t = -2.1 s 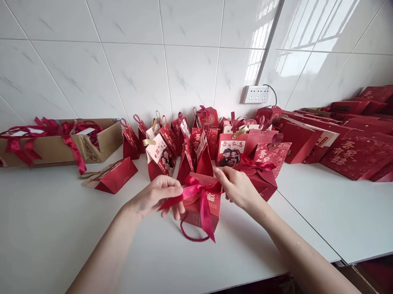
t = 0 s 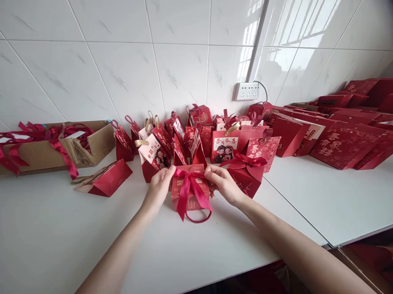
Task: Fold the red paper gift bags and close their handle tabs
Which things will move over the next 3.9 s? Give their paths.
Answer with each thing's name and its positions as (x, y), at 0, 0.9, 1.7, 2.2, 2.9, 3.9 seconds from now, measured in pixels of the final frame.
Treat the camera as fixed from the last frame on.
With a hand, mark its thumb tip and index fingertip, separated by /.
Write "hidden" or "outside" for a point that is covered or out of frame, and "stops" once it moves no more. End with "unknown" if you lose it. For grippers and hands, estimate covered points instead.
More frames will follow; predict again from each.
red gift box with gold lettering and ribbon bow: (191, 188) (194, 184) (191, 182) (193, 176) (195, 171) (196, 172)
left hand: (177, 165)/(174, 178) (176, 176)/(172, 190) (173, 176)/(171, 189) (183, 182)/(178, 181) (194, 191)/(196, 194) (199, 196)/(202, 197)
right hand: (203, 173)/(211, 180) (208, 174)/(216, 181) (200, 187)/(206, 162) (197, 194)/(209, 158) (198, 188)/(210, 161) (195, 196)/(214, 163)

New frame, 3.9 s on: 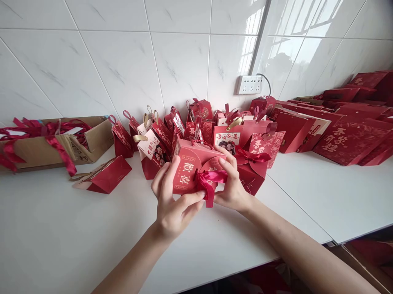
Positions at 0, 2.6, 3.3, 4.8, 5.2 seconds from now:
red petal-top gift box with ribbon bow: (252, 171) (252, 171) (220, 173) (201, 196) (204, 196)
left hand: (200, 193)/(203, 195) (204, 198)/(210, 202) (184, 177)/(188, 168) (164, 166)/(173, 178) (191, 190)/(197, 177)
right hand: (196, 193)/(216, 159) (345, 209)/(355, 222) (225, 193)/(227, 148) (223, 164)/(214, 164) (212, 171)/(213, 174)

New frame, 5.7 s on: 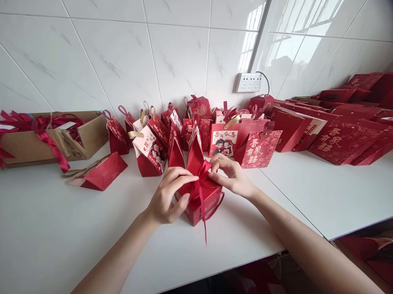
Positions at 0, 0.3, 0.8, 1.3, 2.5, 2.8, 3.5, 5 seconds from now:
left hand: (188, 192)/(199, 180) (188, 193)/(198, 178) (190, 190)/(194, 183) (179, 174)/(184, 175) (188, 185)/(200, 187) (177, 177)/(177, 185) (187, 181)/(175, 194) (185, 179)/(170, 192)
right hand: (207, 173)/(214, 179) (210, 180)/(211, 176) (213, 183)/(213, 185) (216, 191)/(214, 190) (217, 164)/(220, 170) (209, 175)/(222, 181) (212, 178)/(224, 185) (219, 206)/(203, 156)

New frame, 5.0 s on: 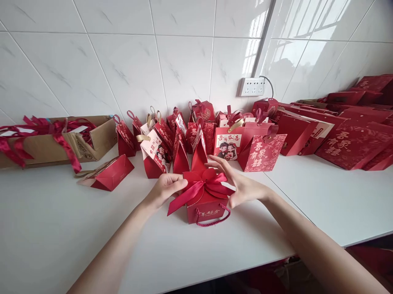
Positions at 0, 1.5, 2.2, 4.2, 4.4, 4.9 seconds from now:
red petal-top gift box with ribbon bow: (206, 195) (201, 175) outside hidden hidden hidden
red floral triangular gift bag with ribbon loop: (263, 153) (263, 153) (263, 153) (263, 153) (263, 153) (226, 173)
left hand: (190, 181)/(175, 193) (176, 172)/(178, 169) (195, 189)/(195, 190) (196, 193)/(197, 198) (193, 191)/(194, 196) (185, 174)/(189, 177)
right hand: (224, 208)/(207, 158) (205, 195)/(216, 151) outside (300, 178)/(299, 169) (278, 152)/(280, 136) (248, 143)/(247, 146)

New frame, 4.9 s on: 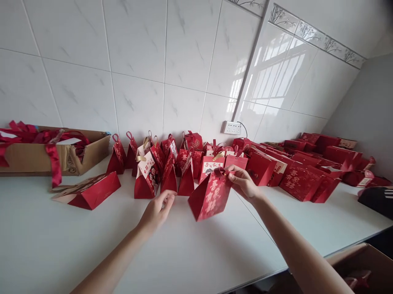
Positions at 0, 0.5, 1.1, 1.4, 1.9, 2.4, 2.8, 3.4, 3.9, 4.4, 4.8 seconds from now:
red floral triangular gift bag with ribbon loop: (211, 196) (183, 239) (181, 209) (186, 214) (182, 217) stops
right hand: (227, 172)/(227, 175) (186, 196)/(183, 190) (198, 185)/(195, 183) (198, 183)/(196, 188) (188, 199)/(186, 197) stops

